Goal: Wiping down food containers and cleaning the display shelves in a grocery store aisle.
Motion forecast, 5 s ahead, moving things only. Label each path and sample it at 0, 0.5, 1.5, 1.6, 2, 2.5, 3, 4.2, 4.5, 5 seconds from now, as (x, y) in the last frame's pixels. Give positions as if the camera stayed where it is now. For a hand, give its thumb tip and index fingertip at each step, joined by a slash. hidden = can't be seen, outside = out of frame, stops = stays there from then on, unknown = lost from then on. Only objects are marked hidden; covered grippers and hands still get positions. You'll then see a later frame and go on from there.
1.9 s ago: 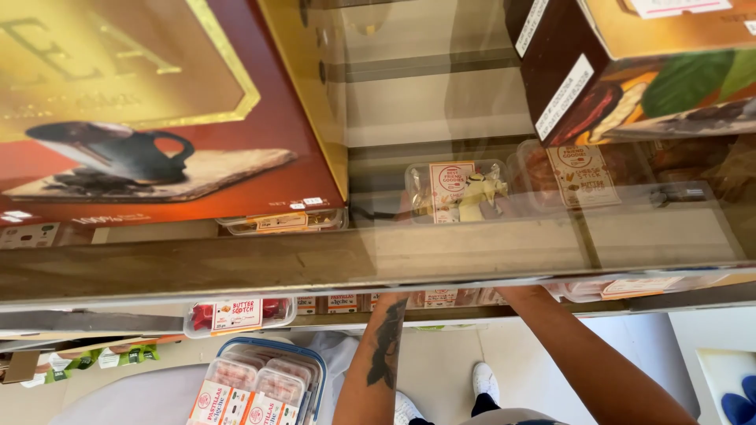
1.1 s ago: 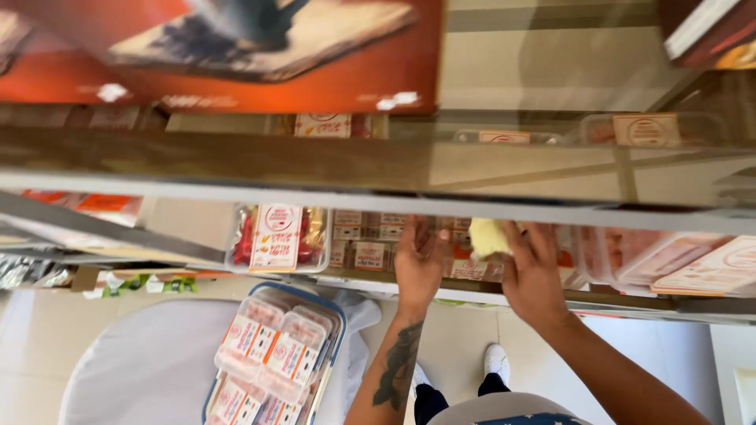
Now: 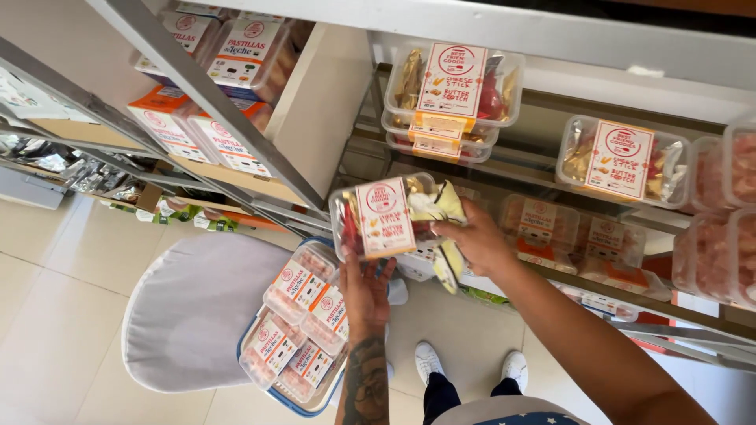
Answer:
yellow cloth with dark stripes: (442, 224) (538, 218) (555, 302) (529, 361) (583, 239) (571, 319) (658, 284) (626, 235) stops
clear tub of red and gold sweets: (384, 217) (466, 267) (521, 310) (614, 312) (526, 298) (538, 269) (589, 265) (674, 134) (634, 151) (668, 139)
left hand: (344, 246)/(357, 244) (412, 268)/(427, 269) (518, 336)/(505, 280) (518, 342)/(505, 286) (470, 320)/(463, 277) (479, 298)/(477, 274) (522, 313)/(493, 237) (603, 177)/(605, 168) (544, 188)/(547, 181) (593, 196)/(600, 186)
right hand: (435, 226)/(445, 206) (541, 246)/(541, 215) (592, 315)/(572, 278) (572, 352)/(539, 328) (596, 276)/(578, 267) (579, 301)/(559, 292) (647, 288)/(638, 278) (609, 308)/(611, 303) (602, 309)/(605, 306) (605, 309)/(605, 313)

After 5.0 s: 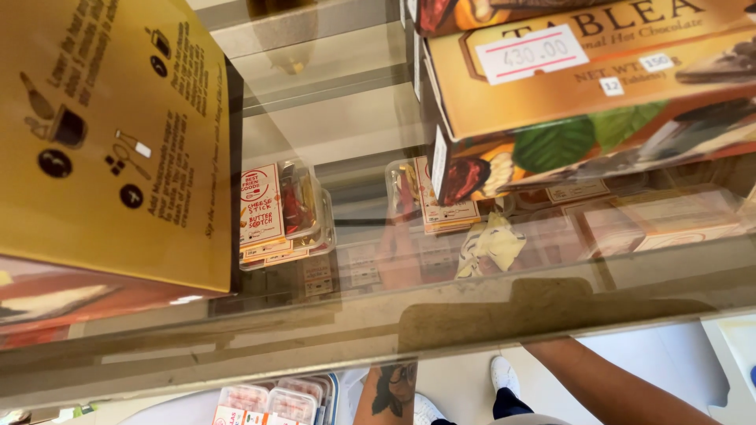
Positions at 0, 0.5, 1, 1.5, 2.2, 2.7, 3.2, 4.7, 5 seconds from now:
yellow cloth with dark stripes: (490, 247) (433, 316) (356, 302) (355, 302) (385, 317) (370, 321) (437, 323) outside (438, 401)
clear tub of red and gold sweets: (267, 204) (267, 204) (274, 213) (285, 241) (283, 311) (275, 332) (368, 406) outside outside
left hand: (414, 260)/(416, 249) (371, 288)/(373, 275) (265, 297)/(246, 289) (256, 304)/(243, 293) (233, 394)/(218, 372) (225, 419)/(214, 399) outside/(309, 401) outside/(361, 393) outside/(348, 397)
right hand: (509, 319)/(512, 321) (462, 294)/(455, 290) (354, 278)/(358, 267) (343, 279)/(353, 265) (381, 323)/(376, 318) (362, 335)/(357, 321) (448, 352)/(435, 337) outside/(418, 413) outside/(425, 399)

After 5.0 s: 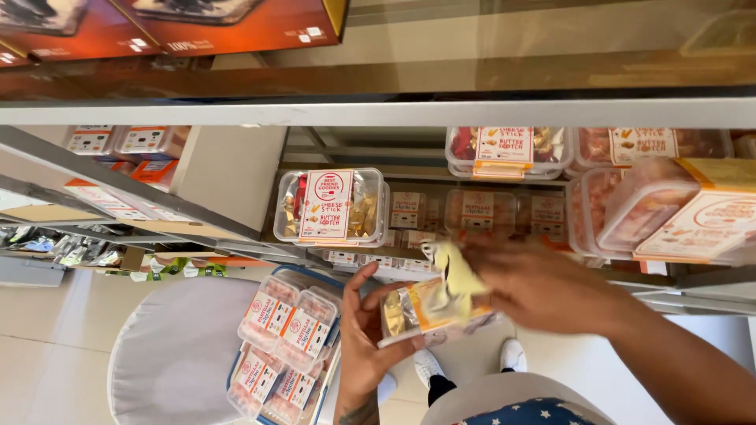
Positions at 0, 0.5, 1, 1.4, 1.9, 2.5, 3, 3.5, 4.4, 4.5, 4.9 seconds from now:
yellow cloth with dark stripes: (456, 277) (484, 232) (492, 219) (474, 283) (479, 328) (536, 293) (496, 302) (494, 296) (500, 279) stops
clear tub of red and gold sweets: (428, 312) (421, 301) (451, 299) (381, 276) (400, 268) (474, 270) (490, 222) (493, 214) (511, 230) stops
left hand: (421, 344)/(376, 262) (373, 325)/(358, 260) (423, 315)/(427, 286) (353, 296)/(387, 268) (371, 283)/(389, 272) (447, 277)/(450, 265) (447, 236)/(434, 214) (441, 227)/(428, 205) (454, 220)/(461, 228) (454, 221)/(461, 226) (454, 224)/(457, 216)
right hand: (475, 310)/(445, 273) (501, 279)/(488, 274) (508, 263)/(494, 250) (484, 324)/(473, 317) (482, 293)/(465, 307) (512, 289)/(509, 294) (494, 288)/(485, 291) (491, 287)/(483, 295) (499, 269)/(492, 279) stops

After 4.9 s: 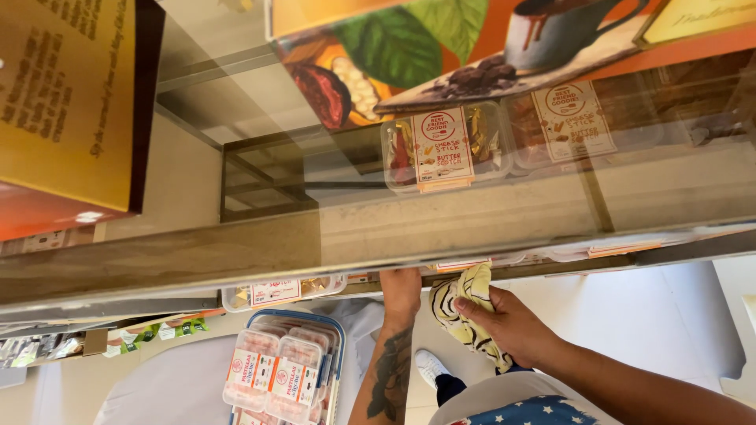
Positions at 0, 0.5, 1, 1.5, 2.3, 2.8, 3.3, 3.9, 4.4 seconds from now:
yellow cloth with dark stripes: (465, 313) (421, 319) (370, 269) (368, 260) (400, 269) (352, 370) (372, 322) (461, 333) (502, 266)
clear tub of red and gold sweets: (467, 262) (449, 242) stops
clear tub of red and gold sweets: (276, 290) (276, 290) (276, 290) (270, 291) (324, 351) (357, 316) (384, 382) (355, 377) (410, 308)
left hand: (414, 256)/(416, 246) (377, 307)/(366, 285) (260, 340)/(246, 325) (250, 333)/(237, 336) (276, 366)/(295, 343) (305, 359)/(323, 334) (359, 370)/(350, 329) (312, 384)/(296, 316) (343, 294)/(353, 276)
right hand: (462, 305)/(457, 316) (418, 316)/(412, 323) (359, 282)/(358, 280) (347, 282)/(357, 265) (405, 311)/(407, 298) (400, 387)/(357, 362) (395, 350)/(368, 312) (441, 308)/(436, 328) (486, 291)/(485, 273)

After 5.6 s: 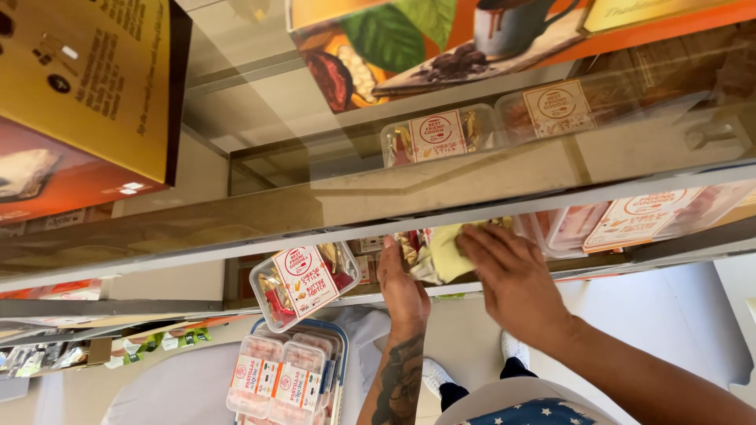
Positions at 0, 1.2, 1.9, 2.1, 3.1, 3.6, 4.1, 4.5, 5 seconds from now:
yellow cloth with dark stripes: (449, 251) hidden (407, 145) (458, 130) (454, 230) (452, 236) (452, 236) (455, 234) (447, 237)
clear tub of red and gold sweets: (431, 250) (447, 250) (453, 243) (459, 239) (465, 218) (465, 218) (464, 225) (463, 221) (459, 215)
left hand: (386, 243)/(394, 230) (403, 213)/(401, 201) (402, 214)/(410, 205) (404, 211)/(415, 203) (436, 250)/(404, 213) (409, 241)/(394, 213) (386, 221)/(388, 210) (385, 224)/(407, 214) (388, 234)/(402, 218)
right hand: (477, 262)/(458, 232) (482, 230)/(479, 229) (442, 210)/(441, 210) (443, 211)/(441, 210) (471, 266)/(457, 235) (469, 268)/(456, 239) (471, 266)/(458, 237) (473, 265)/(458, 235) (466, 266)/(451, 239)

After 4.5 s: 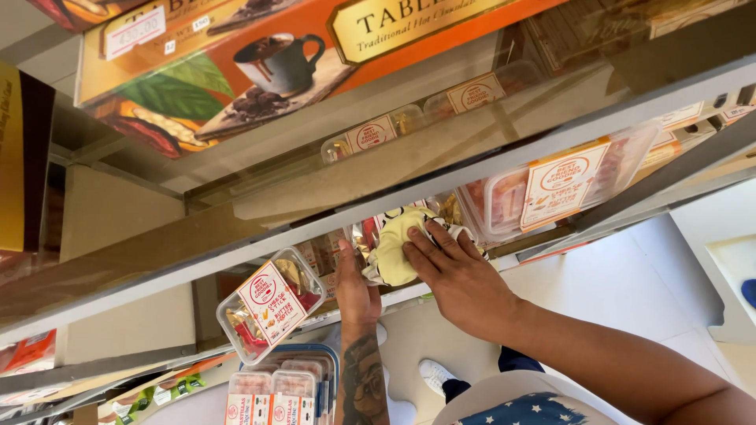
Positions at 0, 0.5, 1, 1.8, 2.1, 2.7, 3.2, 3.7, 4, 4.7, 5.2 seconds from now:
yellow cloth with dark stripes: (402, 244) (394, 249) (346, 296) (284, 336) (284, 330) outside (332, 357) (340, 382) (352, 384) (420, 328) (436, 334)
clear tub of red and gold sweets: (270, 303) (270, 303) (270, 303) (278, 347) (285, 374) (328, 353) (319, 407) (275, 354) (283, 362) (350, 270) (402, 234)
left hand: (339, 246)/(360, 232) (341, 256)/(355, 236) (321, 324)/(327, 303) (296, 392)/(289, 379) (312, 411)/(296, 384) outside/(315, 400) outside/(289, 413) (320, 406)/(327, 380) (303, 423)/(319, 372) (329, 319)/(312, 301) (364, 259)/(359, 245)
right hand: (424, 271)/(404, 245) (417, 273)/(398, 250) (376, 307)/(352, 280) (321, 357)/(290, 344) (322, 364)/(280, 353) outside/(264, 413) (349, 363)/(331, 356) (354, 382)/(344, 389) (346, 390)/(321, 376) (419, 348)/(409, 338) (437, 352)/(431, 351)

